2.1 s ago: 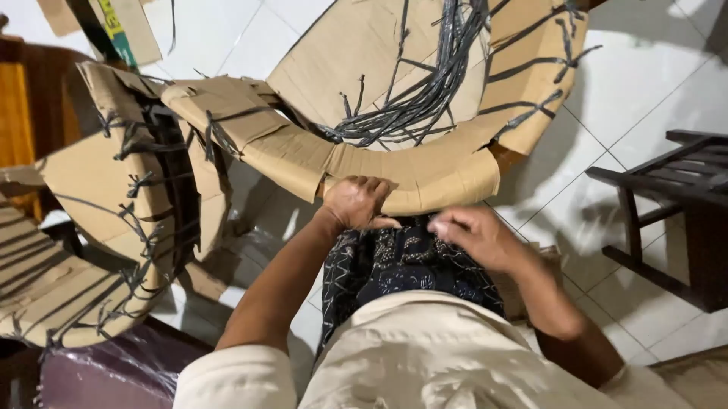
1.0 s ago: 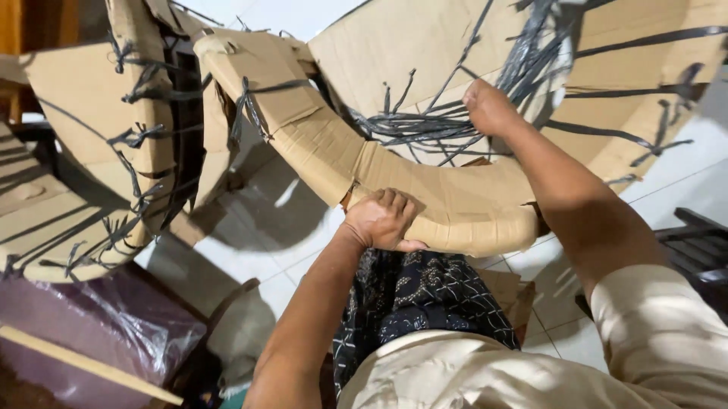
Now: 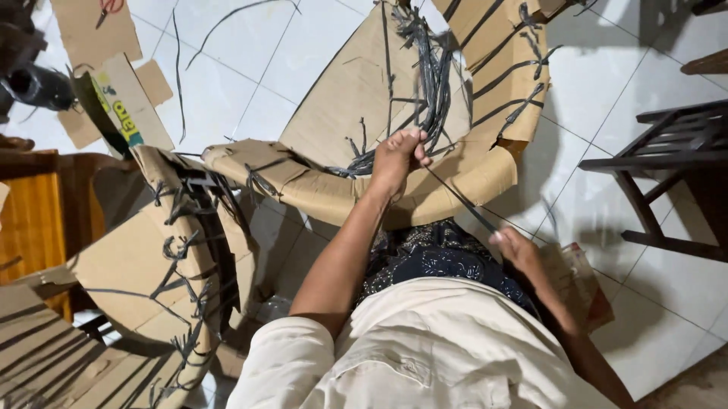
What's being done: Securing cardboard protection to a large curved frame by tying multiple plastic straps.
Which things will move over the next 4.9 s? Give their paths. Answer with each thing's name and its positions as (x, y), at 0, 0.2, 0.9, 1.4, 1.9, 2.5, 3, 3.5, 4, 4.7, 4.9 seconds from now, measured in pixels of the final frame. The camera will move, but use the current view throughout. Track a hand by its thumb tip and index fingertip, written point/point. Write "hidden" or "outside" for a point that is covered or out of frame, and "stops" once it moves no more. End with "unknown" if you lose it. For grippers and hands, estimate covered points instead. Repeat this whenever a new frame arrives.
dark grey plastic strap: (461, 198) (468, 194) (502, 193) (527, 239) (562, 292) (439, 200) (431, 165) (495, 203) (499, 195) (518, 174) (535, 165)
left hand: (416, 130)/(425, 135) (417, 111)/(426, 116) (497, 159)/(494, 167) (502, 164)/(474, 164) (474, 165)/(466, 175) (432, 186)/(428, 181) (442, 165)/(436, 174) (459, 153)/(448, 172) (497, 143)/(486, 156) (510, 193)/(496, 193) (531, 182)/(501, 191)
right hand: (498, 236)/(494, 237) (510, 247)/(504, 252) (484, 207)/(508, 170) (531, 261)/(529, 254) (567, 311)/(555, 303) (440, 203)/(438, 200) (462, 182)/(453, 183) (521, 190)/(494, 197) (499, 183)/(498, 179) (536, 171)/(532, 158) (567, 159)/(554, 147)

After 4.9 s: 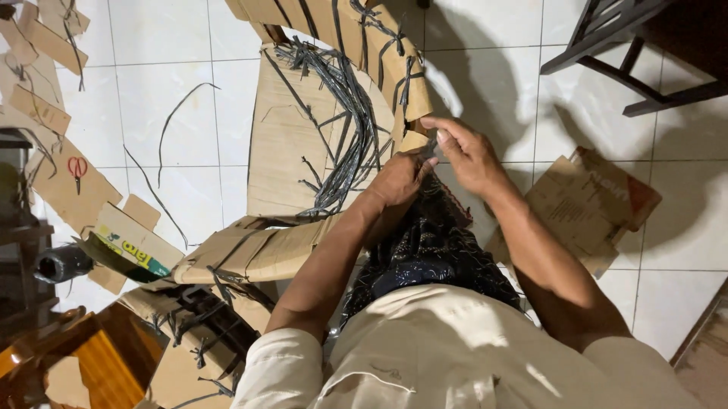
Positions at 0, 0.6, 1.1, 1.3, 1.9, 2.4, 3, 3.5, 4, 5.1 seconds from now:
dark grey plastic strap: (428, 152) (421, 149) (410, 148) (404, 145) (405, 161) (402, 161) (405, 156) (419, 162) stops
left hand: (437, 166)/(422, 183) (414, 163)/(413, 154) (411, 132)/(412, 162) (403, 126)/(407, 160) (409, 175)/(405, 161) (396, 172)/(399, 177) (371, 144)/(377, 160) (373, 149)/(380, 152) (386, 140)/(387, 138) (375, 143)/(380, 153)
right hand: (441, 140)/(426, 133) (445, 161)/(442, 156) (417, 162)/(415, 140) (411, 166)/(408, 154) (409, 167)/(406, 168) (412, 161)/(410, 162) (433, 163)/(433, 168) (457, 175)/(455, 185) (458, 164)/(455, 173) (463, 162)/(460, 172)

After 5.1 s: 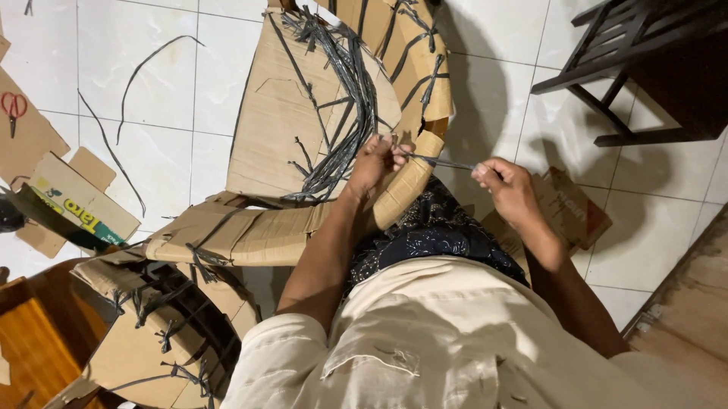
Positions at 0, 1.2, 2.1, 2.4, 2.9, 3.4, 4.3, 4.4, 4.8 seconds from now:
dark grey plastic strap: (430, 159) (407, 139) (399, 141) (403, 135) (415, 146) stops
left hand: (392, 135)/(395, 145) (410, 137)/(414, 147) (420, 155)/(398, 135) (410, 153)/(397, 131) (409, 152)/(407, 147) (415, 154)/(410, 155) (392, 221)/(374, 194) (380, 214)/(373, 203) (386, 219)/(372, 195)
right hand: (480, 168)/(475, 177) (415, 150)/(406, 138) (413, 146)/(411, 143) (412, 145)/(417, 151) (415, 144)/(414, 149) (415, 143)/(417, 143) (464, 107)/(464, 108) (438, 100)/(436, 100) (347, 116)/(349, 126)

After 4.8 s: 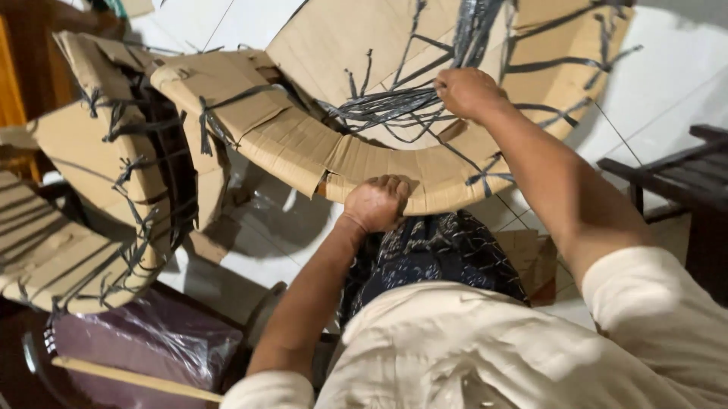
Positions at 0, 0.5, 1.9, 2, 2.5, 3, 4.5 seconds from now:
dark grey plastic strap: hidden (433, 89) (396, 196) (396, 191) (371, 175) (408, 202) (494, 319)
left hand: (406, 212)/(411, 182) (401, 197)/(399, 184) (284, 61)/(305, 72) (276, 52)/(300, 67) (200, 45)/(223, 51) (174, 42)/(196, 65) (419, 223)/(412, 200)
right hand: (447, 88)/(441, 99) (446, 104)/(437, 101) (439, 229)/(431, 230) (451, 228)/(441, 231) (503, 248)/(489, 266) (580, 275)/(562, 289) (490, 376)/(495, 368)

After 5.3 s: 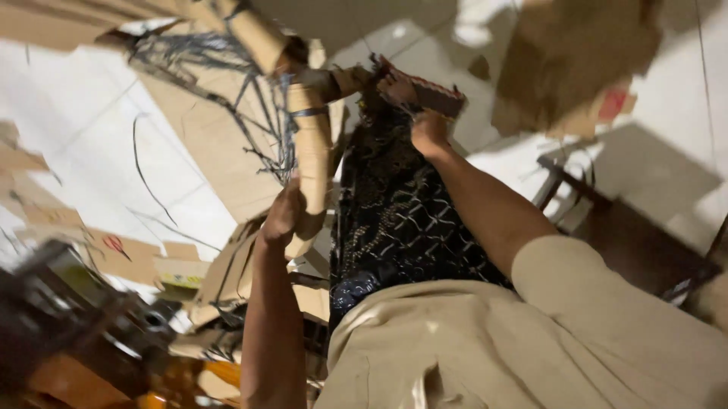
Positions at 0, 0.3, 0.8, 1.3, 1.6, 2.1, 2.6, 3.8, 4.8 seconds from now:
dark grey plastic strap: (412, 110) (405, 119) (363, 120) (321, 121) (290, 135) (362, 147) (302, 175) (270, 157) (280, 174)
left hand: (307, 164)/(325, 193) (325, 192)/(296, 164) (269, 163)/(291, 163) (308, 116)/(322, 122) (249, 129)/(282, 133) (259, 161)/(267, 171) (251, 176)/(276, 186) (268, 163)/(282, 172) (262, 167)/(273, 163)
right hand: (416, 120)/(417, 126) (406, 119)/(410, 131) (393, 140)/(402, 134) (397, 140)/(408, 142) (387, 135)/(398, 143) (393, 148)/(412, 148) (323, 174)/(338, 170) (287, 165)/(267, 146) (293, 179)/(296, 180)

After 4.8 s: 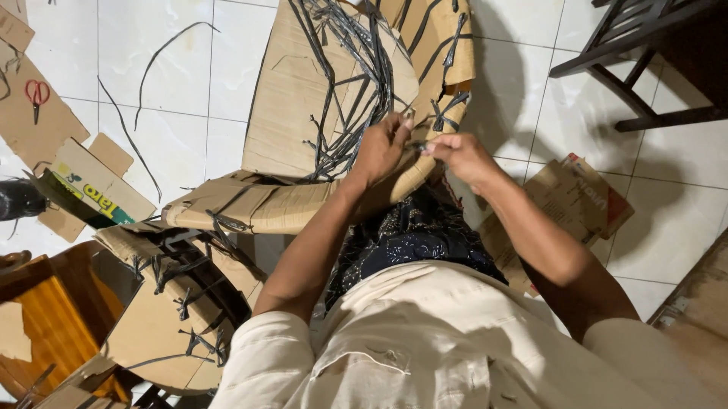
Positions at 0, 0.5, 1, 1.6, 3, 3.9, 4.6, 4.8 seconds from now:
dark grey plastic strap: (416, 145) (425, 143) (428, 145) (443, 153) (455, 154) (446, 152) (441, 148) (440, 148)
left hand: (412, 131)/(411, 136) (416, 148)/(417, 158) (410, 125)/(409, 142) (442, 137)/(442, 143) (460, 148)/(457, 160) (437, 139)/(433, 132) (418, 128)/(418, 135) (412, 128)/(412, 136)
right hand: (429, 154)/(425, 158) (439, 150)/(435, 148) (462, 159)/(461, 167) (462, 161)/(458, 172) (460, 163)/(455, 160) (469, 144)/(458, 139) (489, 141)/(476, 146) (492, 136)/(480, 141)

